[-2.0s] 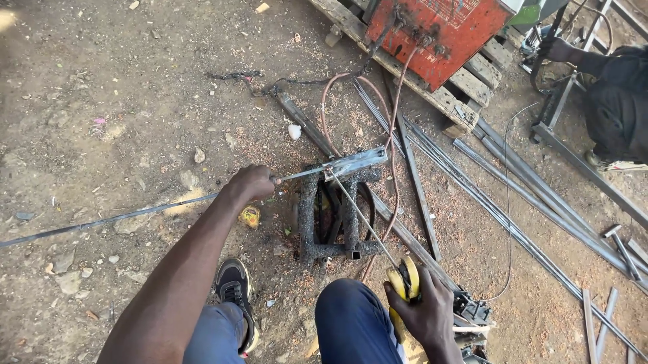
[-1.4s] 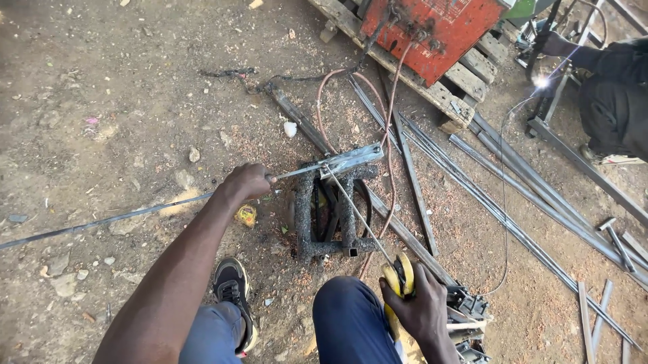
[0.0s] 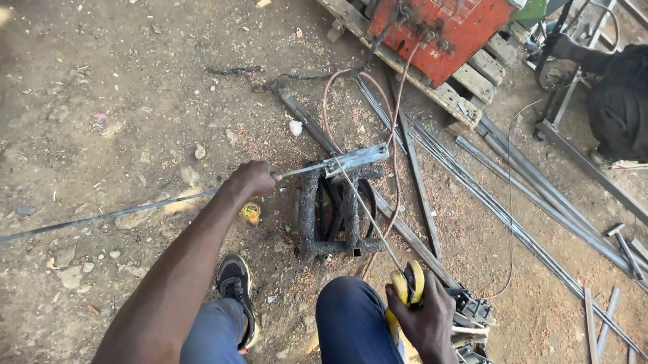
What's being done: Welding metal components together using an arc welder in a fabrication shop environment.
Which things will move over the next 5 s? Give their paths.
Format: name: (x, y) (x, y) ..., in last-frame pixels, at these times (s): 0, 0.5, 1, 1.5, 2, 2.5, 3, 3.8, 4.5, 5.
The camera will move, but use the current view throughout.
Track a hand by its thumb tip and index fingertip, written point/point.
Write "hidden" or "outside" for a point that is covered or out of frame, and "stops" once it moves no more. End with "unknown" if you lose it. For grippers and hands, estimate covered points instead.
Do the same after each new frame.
long thin metal rod: (167, 201) (157, 202) (157, 200) (158, 202) (163, 200) (165, 197) (165, 201) (166, 203) (169, 202) (165, 167)
yellow and green electrode holder: (406, 290) (406, 279) (406, 285) (399, 282) (399, 283) (399, 282) (400, 280) (399, 279) (398, 277) (474, 280)
left hand: (265, 181)/(268, 186) (272, 179)/(269, 186) (268, 182)/(267, 183) (268, 184)/(265, 187) (277, 175)/(267, 184) (276, 176)/(269, 185) (271, 180)/(268, 183) (270, 180)/(269, 187) (277, 176)/(268, 186) (271, 148)/(281, 125)
right hand: (387, 282)/(405, 272) (387, 279)/(408, 268) (386, 283)/(410, 277) (382, 281)/(400, 270) (382, 282)/(400, 278) (382, 282)/(402, 273) (382, 280)/(401, 270) (382, 279)/(402, 261) (383, 276)/(401, 268) (460, 278)/(482, 258)

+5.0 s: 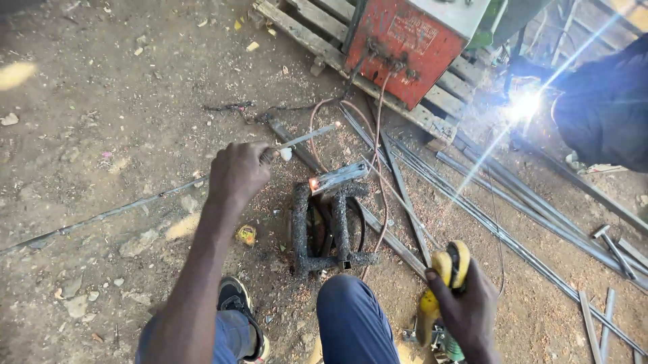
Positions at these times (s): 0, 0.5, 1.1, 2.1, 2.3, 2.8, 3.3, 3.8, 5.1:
long thin metal rod: (167, 193) (161, 215) (181, 179) (186, 181) (187, 180) (187, 181) (194, 178) (198, 179) (220, 174)
yellow and green electrode holder: (446, 278) (428, 252) (406, 219) (397, 217) (396, 218) (394, 217) (392, 217) (389, 218) (431, 204)
left hand: (259, 172)/(268, 152) (284, 171)/(283, 174) (262, 141)/(265, 134) (265, 151)/(275, 146) (266, 151)/(276, 147) (270, 150)/(277, 148) (279, 144)/(279, 146) (270, 152)/(278, 153) (281, 154)/(281, 147)

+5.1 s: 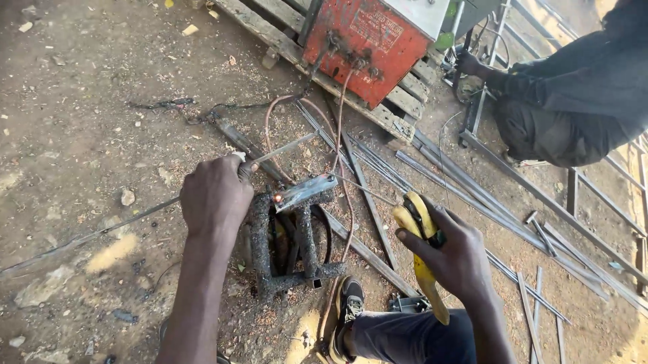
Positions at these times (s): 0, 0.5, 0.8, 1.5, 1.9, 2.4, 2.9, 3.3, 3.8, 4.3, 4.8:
long thin metal rod: (157, 207) (160, 208) (161, 207) (166, 208) (166, 207) (172, 205) (170, 207) (168, 217) (204, 215) (206, 214) (127, 246)
yellow and green electrode holder: (419, 233) (420, 233) (420, 233) (420, 233) (422, 232) (462, 236) (439, 236) (444, 231) (435, 283) (406, 295) (406, 295)
left hand: (238, 176)/(237, 167) (236, 182)/(238, 159) (233, 185)/(239, 165) (234, 185)/(239, 167) (255, 174)/(245, 188) (256, 172)/(248, 189) (257, 173)/(246, 188) (267, 178)/(258, 192) (284, 175)/(279, 189) (302, 165)/(296, 169) (298, 158)/(293, 166)
right hand: (401, 236)/(422, 198) (400, 238)/(416, 209) (402, 238)/(418, 210) (404, 235)/(419, 203) (404, 235)/(425, 199) (453, 193)/(451, 196) (423, 212)/(433, 201) (435, 204)/(453, 192) (411, 266)/(417, 253) (325, 204)/(320, 200) (335, 192)/(329, 192)

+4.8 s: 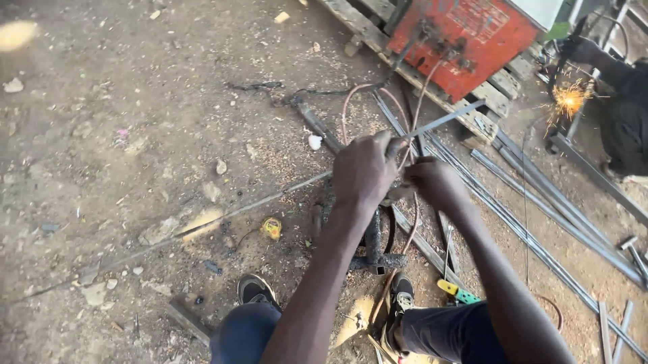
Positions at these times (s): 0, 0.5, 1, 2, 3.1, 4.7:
long thin metal rod: (248, 207) (273, 193) (278, 199) (300, 197) (572, 164) (363, 252)
yellow and green electrode holder: (461, 294) (461, 294) (461, 294) (461, 294) (461, 294) (476, 309)
shiny metal latch bracket: (391, 189) (396, 187) (375, 185) stops
left hand: (403, 147)/(392, 154) (398, 141)/(389, 151) (402, 149)/(395, 144) (404, 151)/(391, 163) (546, 247)/(486, 189) (362, 321)/(375, 339)
right hand: (416, 184)/(409, 183) (411, 214)/(409, 204) (385, 206)/(389, 204) (386, 209)/(385, 208) (477, 231)/(458, 236) (452, 304)/(460, 288)

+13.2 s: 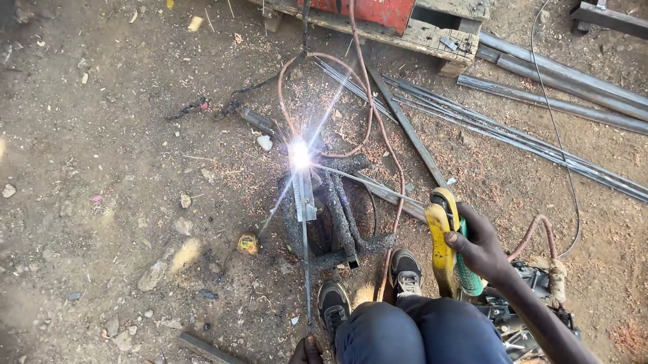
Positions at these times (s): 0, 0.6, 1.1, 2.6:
long thin metal rod: hidden (306, 246) (306, 249) (309, 261)
yellow and green electrode holder: (448, 241) (450, 242) (462, 266) (463, 256)
right hand: (448, 238)/(435, 216) (449, 242)/(438, 222) (464, 280)/(449, 245) (463, 261)/(445, 240)

